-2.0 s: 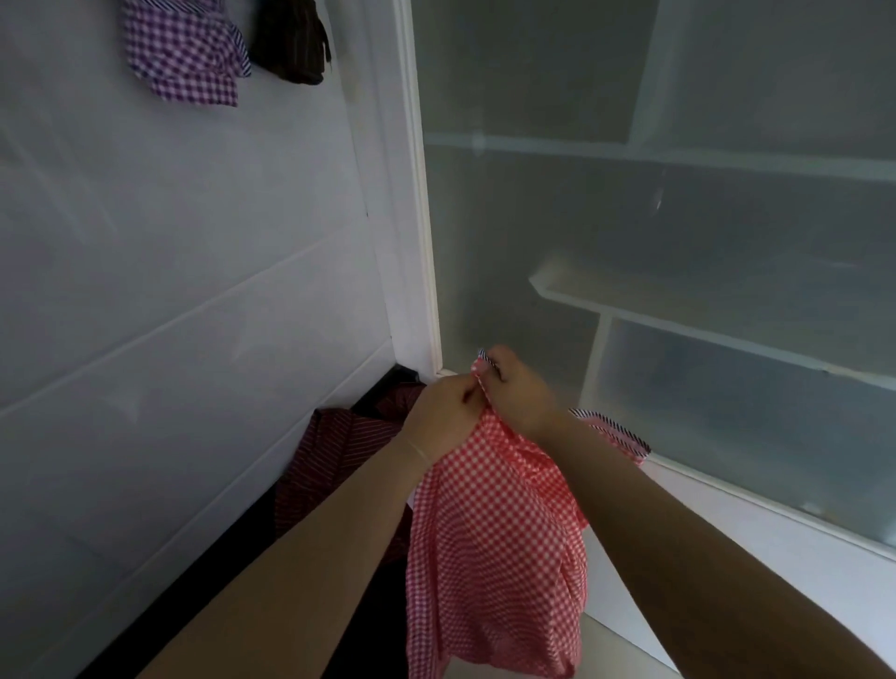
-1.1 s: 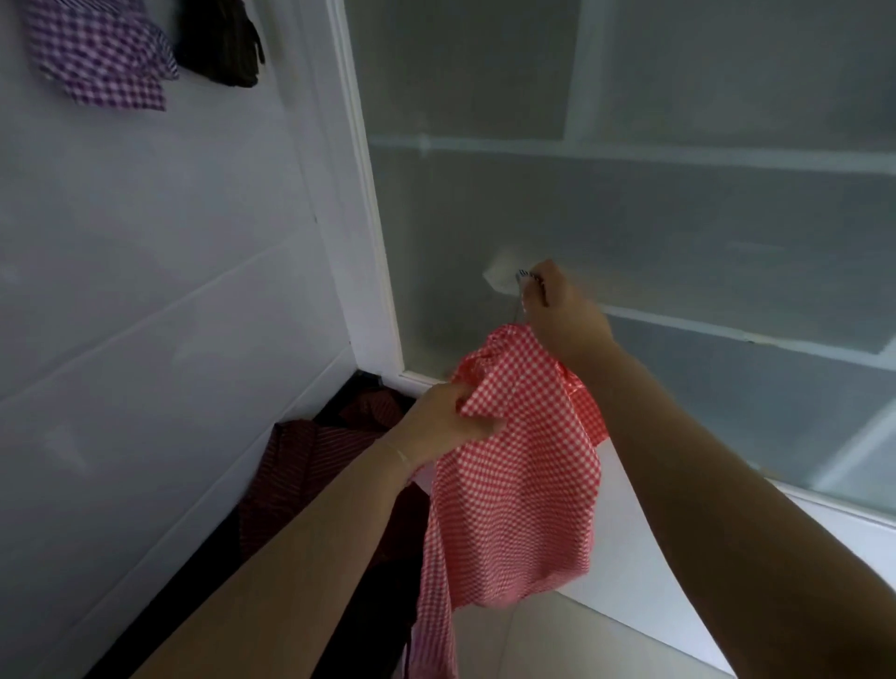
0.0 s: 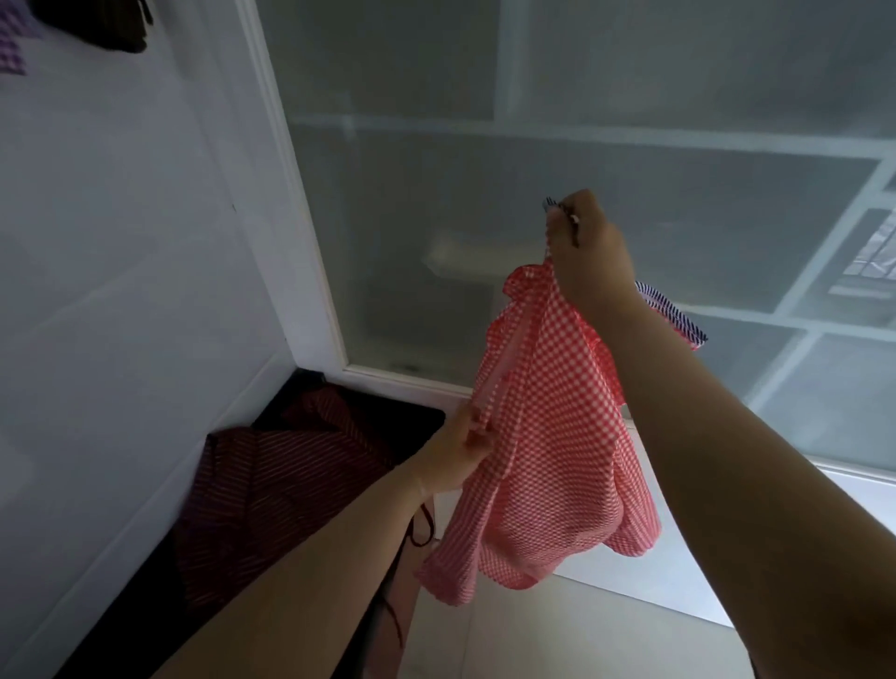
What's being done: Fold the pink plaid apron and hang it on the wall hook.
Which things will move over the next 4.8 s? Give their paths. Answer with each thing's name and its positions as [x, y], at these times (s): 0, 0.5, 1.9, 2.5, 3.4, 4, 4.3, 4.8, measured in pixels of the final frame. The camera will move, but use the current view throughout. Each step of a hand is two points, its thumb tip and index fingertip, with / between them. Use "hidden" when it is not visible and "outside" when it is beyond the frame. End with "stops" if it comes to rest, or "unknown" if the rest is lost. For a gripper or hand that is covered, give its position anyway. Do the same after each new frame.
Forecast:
pink plaid apron: [553, 434] [517, 423] [534, 437] [524, 439] [532, 433] [436, 475] [421, 499] [421, 512]
left hand: [509, 431]/[505, 415] [473, 415]/[467, 413] [520, 416]/[488, 426] [475, 421]/[486, 440] [458, 430]/[454, 442] [277, 387]/[268, 408] [249, 417]/[258, 444] [374, 371]/[377, 399]
right hand: [554, 210]/[554, 220] [549, 186]/[549, 200] [515, 187]/[521, 197] [555, 169]/[551, 181] [577, 148]/[577, 161] [472, 289]/[495, 298] [451, 351]/[465, 351] [371, 366]/[374, 373]

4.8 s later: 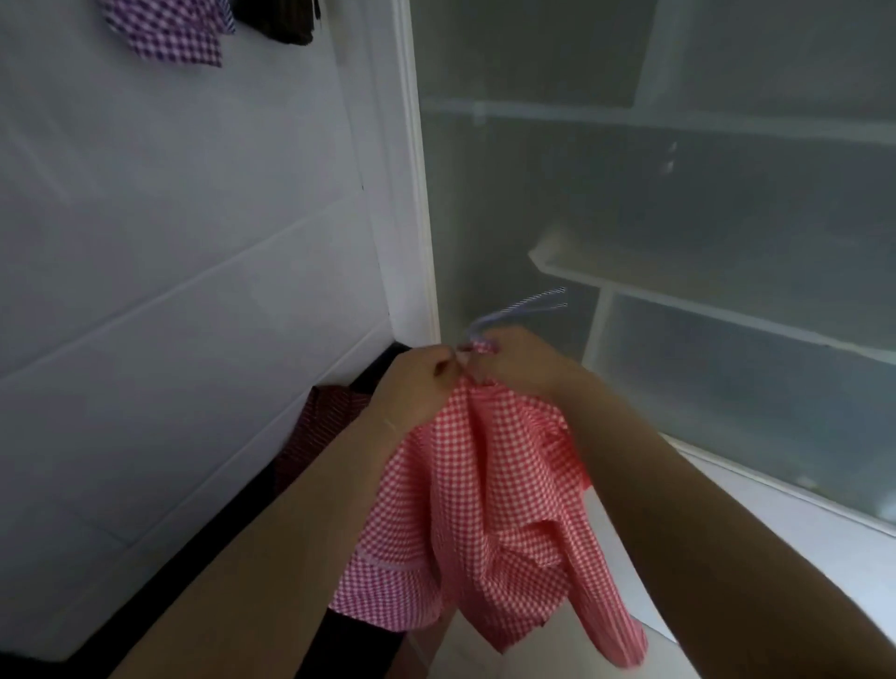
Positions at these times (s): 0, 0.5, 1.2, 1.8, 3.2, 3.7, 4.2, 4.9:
pink plaid apron: [483, 504] [509, 495] [515, 461] [521, 456] [496, 500] [493, 458] [487, 434] [485, 408]
left hand: [460, 358]/[459, 385] [482, 366]/[472, 365] [441, 394]/[433, 395] [441, 430]/[448, 392] [446, 378]/[440, 376] [447, 478]/[441, 475] [350, 419]/[371, 427] [343, 424]/[338, 414]
right hand: [458, 352]/[460, 360] [493, 356]/[504, 360] [554, 300]/[564, 304] [574, 289]/[573, 308] [440, 387]/[443, 403] [486, 327]/[480, 341] [564, 325]/[554, 327] [555, 303]/[557, 303]

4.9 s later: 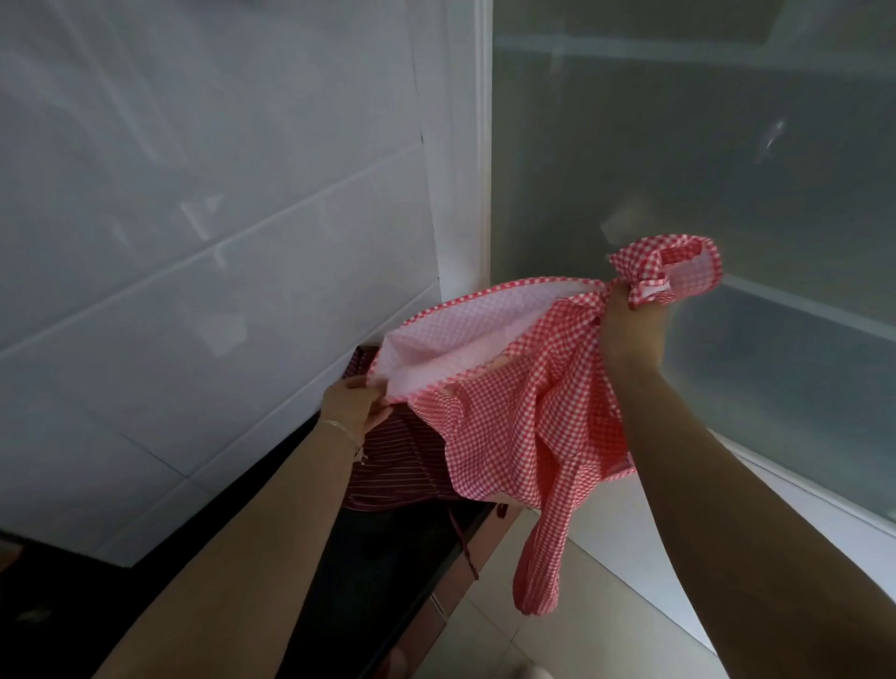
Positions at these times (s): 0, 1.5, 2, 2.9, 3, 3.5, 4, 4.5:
pink plaid apron: [532, 392] [508, 433] [496, 482] [334, 566] [325, 563] [345, 560] [385, 506] [414, 460]
left hand: [383, 391]/[379, 379] [477, 343]/[480, 341] unknown
right hand: [627, 285]/[628, 285] [489, 269]/[470, 292] [504, 408]/[526, 381] [387, 371]/[400, 366] [380, 365]/[395, 362] [346, 409]/[362, 404] [428, 332]/[450, 316] [479, 269]/[477, 260]

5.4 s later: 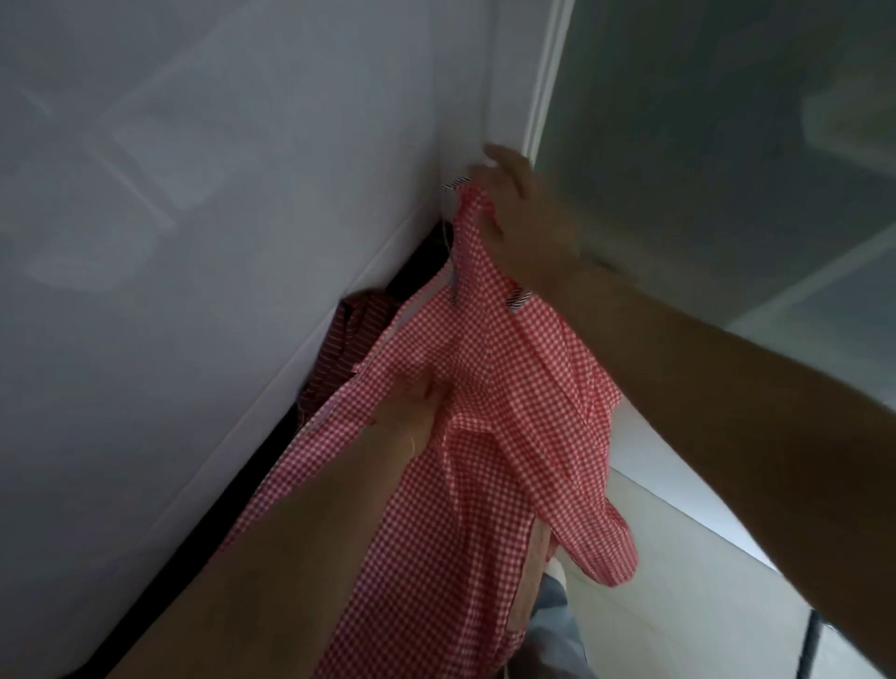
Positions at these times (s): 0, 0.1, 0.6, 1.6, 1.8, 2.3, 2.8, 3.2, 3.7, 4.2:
pink plaid apron: [462, 455] [465, 458] [475, 465] [435, 524] [431, 524] [399, 515] [395, 528] [388, 536] [407, 506] [464, 435]
left hand: [449, 416]/[448, 376] [459, 430]/[450, 373] [471, 449]/[446, 377] [440, 447]/[439, 456] [399, 446]/[416, 444] [371, 516]/[368, 507] [321, 537]/[287, 514] [257, 521]/[261, 533] [361, 499]/[338, 463] [447, 352]/[428, 346]
right hand: [484, 210]/[478, 178] [526, 231]/[537, 210] [574, 430]/[585, 429] [463, 410]/[441, 421] [432, 479]/[451, 454] [329, 600]/[332, 602] [425, 461]/[421, 471] [464, 446]/[459, 456] [489, 388]/[501, 372] [555, 319]/[552, 293]

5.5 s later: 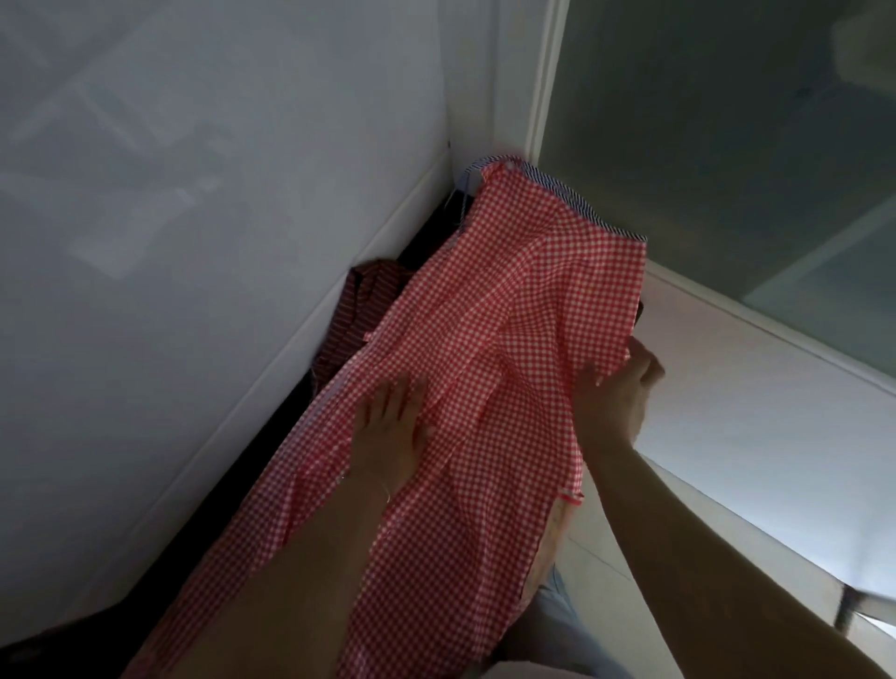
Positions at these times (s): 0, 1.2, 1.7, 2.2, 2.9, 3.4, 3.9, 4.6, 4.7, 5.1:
pink plaid apron: [448, 434] [417, 491] [421, 503] [421, 538] [432, 555] [436, 548] [412, 625] [388, 540] [383, 534] [354, 499]
left hand: [428, 421]/[413, 377] [391, 549]/[365, 499] [390, 545]/[367, 497] [420, 587]/[404, 535] [423, 594]/[404, 534] [423, 594]/[403, 535] outside [335, 554]/[323, 515] [320, 537]/[316, 504] [265, 570]/[259, 548]
right hand: [595, 360]/[625, 346] [556, 466]/[563, 449] [554, 586]/[496, 588] [505, 595]/[500, 585] [616, 644]/[541, 637] outside outside [447, 453]/[429, 439] [412, 463]/[416, 445] [366, 401]/[371, 379]

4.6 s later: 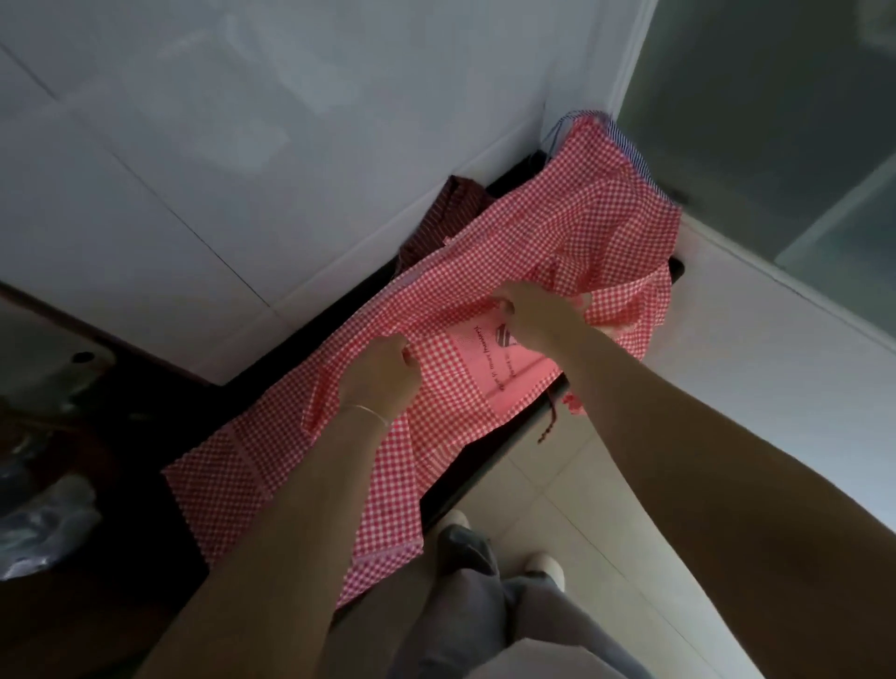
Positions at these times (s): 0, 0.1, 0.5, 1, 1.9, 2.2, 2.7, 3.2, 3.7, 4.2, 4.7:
pink plaid apron: [441, 364] [437, 361] [415, 344] [423, 347] [426, 329] [432, 329] [438, 338] [457, 349] [465, 342] [484, 321] [513, 290]
left hand: [403, 354]/[396, 334] [394, 341]/[392, 327] [336, 382]/[330, 376] [293, 389]/[275, 384] [320, 347]/[318, 339] [413, 334]/[392, 306] [401, 323]/[391, 308] [443, 342]/[433, 309] [451, 346]/[436, 283] [461, 281]/[442, 290] [536, 214]/[517, 213]
right hand: [502, 306]/[487, 300] [472, 309]/[475, 307] [445, 263]/[450, 253] [430, 298]/[425, 298] [418, 269]/[416, 273] [422, 269]/[421, 275] [431, 292]/[430, 275] [458, 305]/[466, 291] [531, 200]/[533, 207] [534, 160]/[562, 181] [530, 132]/[549, 144]

